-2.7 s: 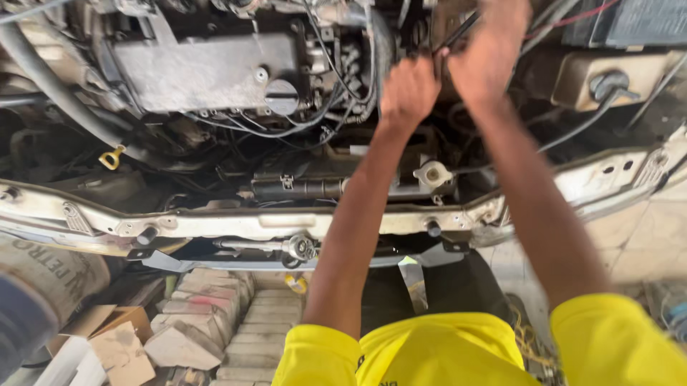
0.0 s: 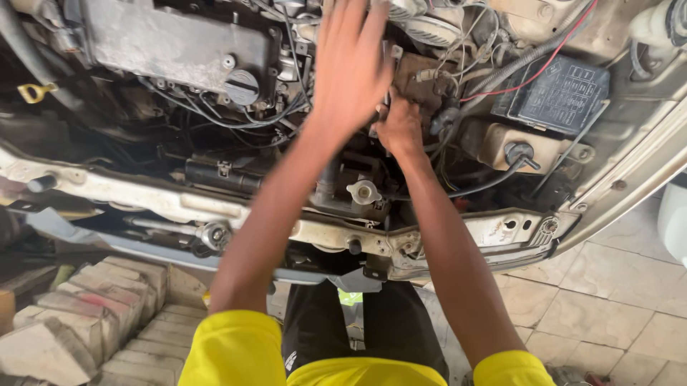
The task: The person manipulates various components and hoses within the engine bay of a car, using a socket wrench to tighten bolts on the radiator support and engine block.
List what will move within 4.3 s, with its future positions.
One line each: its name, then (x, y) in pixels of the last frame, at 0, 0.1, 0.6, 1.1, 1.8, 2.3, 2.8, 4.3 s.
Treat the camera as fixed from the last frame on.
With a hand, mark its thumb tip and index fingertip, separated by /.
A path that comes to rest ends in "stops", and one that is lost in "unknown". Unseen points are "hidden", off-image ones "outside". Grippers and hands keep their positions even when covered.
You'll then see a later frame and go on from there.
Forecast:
left hand: (381, 49)/(379, 4) (342, 136)/(333, 99) (310, 187)/(302, 185) (308, 186)/(301, 190) (309, 186)/(303, 191) stops
right hand: (381, 112)/(386, 91) (384, 115)/(390, 90) (399, 98)/(388, 88) (372, 107)/(382, 71) (382, 102)/(395, 75) (403, 104)/(386, 82) (374, 102)/(404, 75) (391, 104)/(378, 98)

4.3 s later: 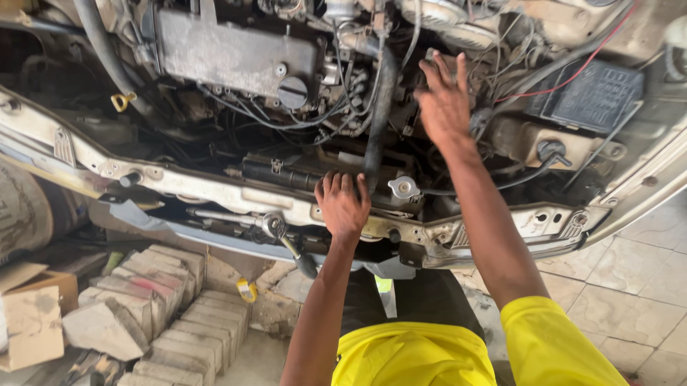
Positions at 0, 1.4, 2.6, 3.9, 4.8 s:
right hand: (430, 99)/(417, 93) (425, 113)/(413, 104) (435, 99)/(420, 85) (419, 91)/(439, 83) (422, 89)/(420, 90)

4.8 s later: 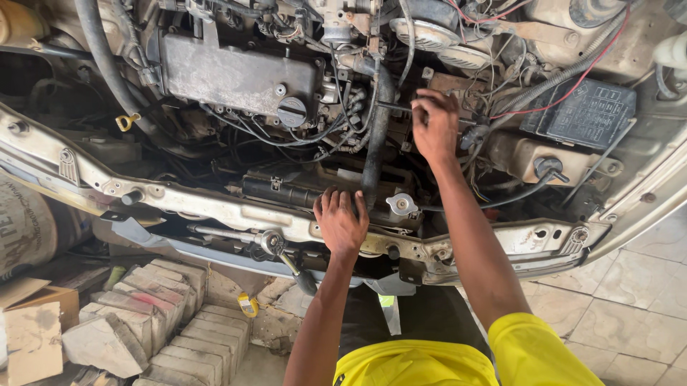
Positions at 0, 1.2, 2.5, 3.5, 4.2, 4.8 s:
black T-handle socket wrench: (414, 110) (429, 95) (429, 101) (425, 101) (426, 113) (505, 158)
right hand: (417, 107)/(415, 108) (415, 122)/(401, 122) (418, 108)/(437, 88) (427, 127)/(429, 95) (440, 127)/(429, 113) (545, 158)/(542, 157)

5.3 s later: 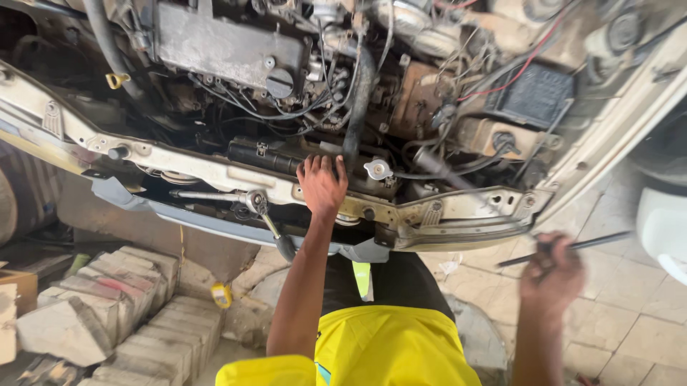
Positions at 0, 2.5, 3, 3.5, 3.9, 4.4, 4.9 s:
black T-handle socket wrench: (515, 227) hidden hidden hidden (331, 342) (146, 376) (126, 345)
right hand: (568, 239)/(557, 239) (361, 82)/(365, 69) outside (359, 284)/(356, 263) (332, 366)/(319, 331) (189, 385)/(187, 365) (158, 365)/(166, 345)

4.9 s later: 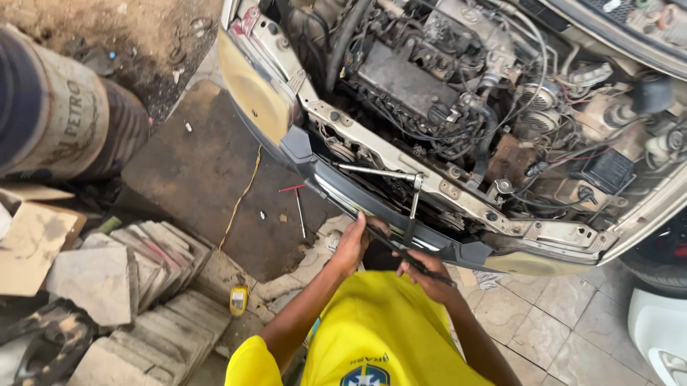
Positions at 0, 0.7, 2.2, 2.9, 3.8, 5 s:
black T-handle socket wrench: (384, 240) (294, 171) outside outside (380, 96) (425, 75)
left hand: (357, 215)/(381, 231) (290, 159)/(301, 168) outside outside (409, 23)/(408, 18) (423, 6)/(417, 6)
right hand: (401, 266)/(394, 258) (323, 186)/(324, 183) outside outside (376, 96)/(376, 103) (419, 77)/(420, 80)

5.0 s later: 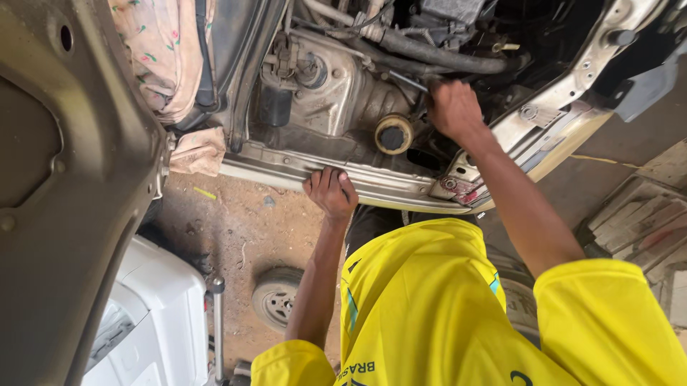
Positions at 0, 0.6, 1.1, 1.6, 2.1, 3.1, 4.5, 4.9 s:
black T-handle socket wrench: (423, 88) (415, 73) (385, 84) (396, 81) (401, 72) (405, 69) (408, 83) (403, 75)
right hand: (431, 100)/(434, 93) (418, 85)/(423, 80) (383, 89)/(396, 92) (382, 82)/(395, 84) (396, 77)/(401, 79) (407, 71)/(400, 49) (424, 89)/(412, 57) (412, 82)/(391, 67)

